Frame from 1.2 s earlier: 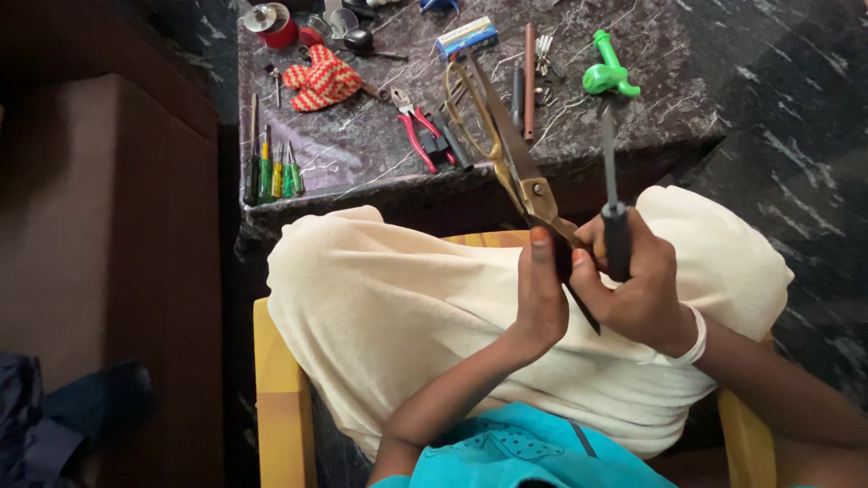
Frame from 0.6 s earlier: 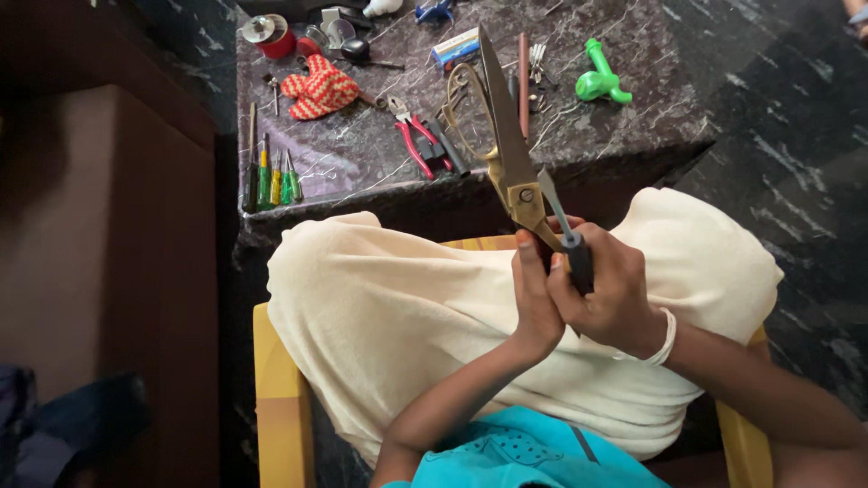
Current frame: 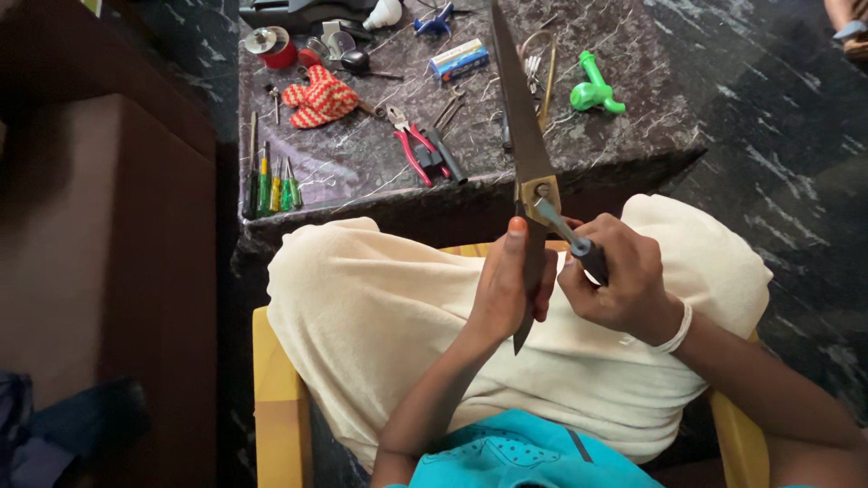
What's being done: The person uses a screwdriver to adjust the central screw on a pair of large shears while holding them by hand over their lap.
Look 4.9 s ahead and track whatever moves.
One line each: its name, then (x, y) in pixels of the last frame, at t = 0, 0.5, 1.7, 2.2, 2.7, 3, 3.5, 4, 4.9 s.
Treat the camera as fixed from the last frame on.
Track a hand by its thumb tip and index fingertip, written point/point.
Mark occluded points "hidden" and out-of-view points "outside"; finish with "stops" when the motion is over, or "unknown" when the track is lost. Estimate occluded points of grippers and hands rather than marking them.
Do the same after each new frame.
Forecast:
large brass-handled shears: (540, 192) (519, 206) (508, 212) (501, 234) (497, 242) (497, 261) (508, 240) (518, 222) (506, 222)
black-handled flathead screwdriver: (575, 240) (583, 232) (576, 225) (576, 224) (600, 243) (602, 269) (620, 231) (618, 183) (588, 235)
left hand: (507, 223)/(574, 232) (482, 197)/(525, 208) (442, 179)/(507, 152) (432, 174)/(507, 157) (416, 175)/(521, 189) (508, 209)/(548, 229) (509, 180)/(544, 169) (560, 278)/(580, 227) (481, 194)/(537, 192)
right hand: (569, 252)/(581, 246) (559, 260)/(573, 241) (550, 266)/(572, 257) (551, 284)/(571, 264) (548, 286)/(579, 276) (550, 302)/(579, 289) (563, 286)/(596, 277) (575, 271)/(601, 248) (547, 281)/(577, 244)

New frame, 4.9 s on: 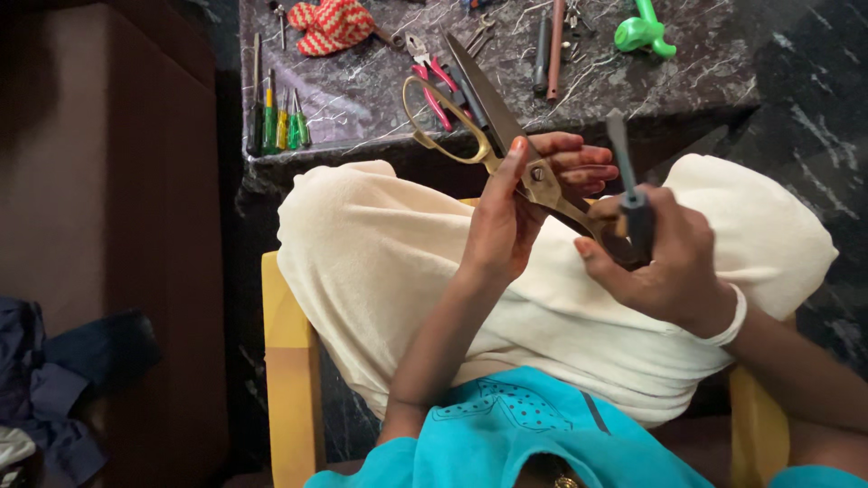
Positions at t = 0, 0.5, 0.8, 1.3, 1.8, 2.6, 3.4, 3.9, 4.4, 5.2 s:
large brass-handled shears: (537, 175) (495, 179) (517, 203) (544, 228) (552, 215) (561, 210) (562, 225) (560, 226) (560, 236) (555, 231)
black-handled flathead screwdriver: (632, 194) (664, 197) (658, 256) (693, 275) (696, 244) (687, 221) (700, 239) (712, 243) (713, 273) (700, 270)
left hand: (510, 142)/(575, 142) (457, 158)/(525, 123) (483, 183)/(557, 131) (516, 210)/(591, 170) (534, 198)/(592, 174) (539, 181)/(600, 167) (538, 197)/(599, 180) (523, 194)/(600, 185) (519, 202)/(595, 191) (510, 203)/(586, 184)
right hand: (579, 244)/(618, 203) (673, 232)/(679, 175) (676, 293)/(663, 246) (718, 302)/(709, 272) (706, 261)/(738, 254) (700, 251)/(708, 197) (742, 274)/(719, 214) (768, 280)/(743, 239) (752, 302)/(721, 257) (745, 309)/(710, 245)

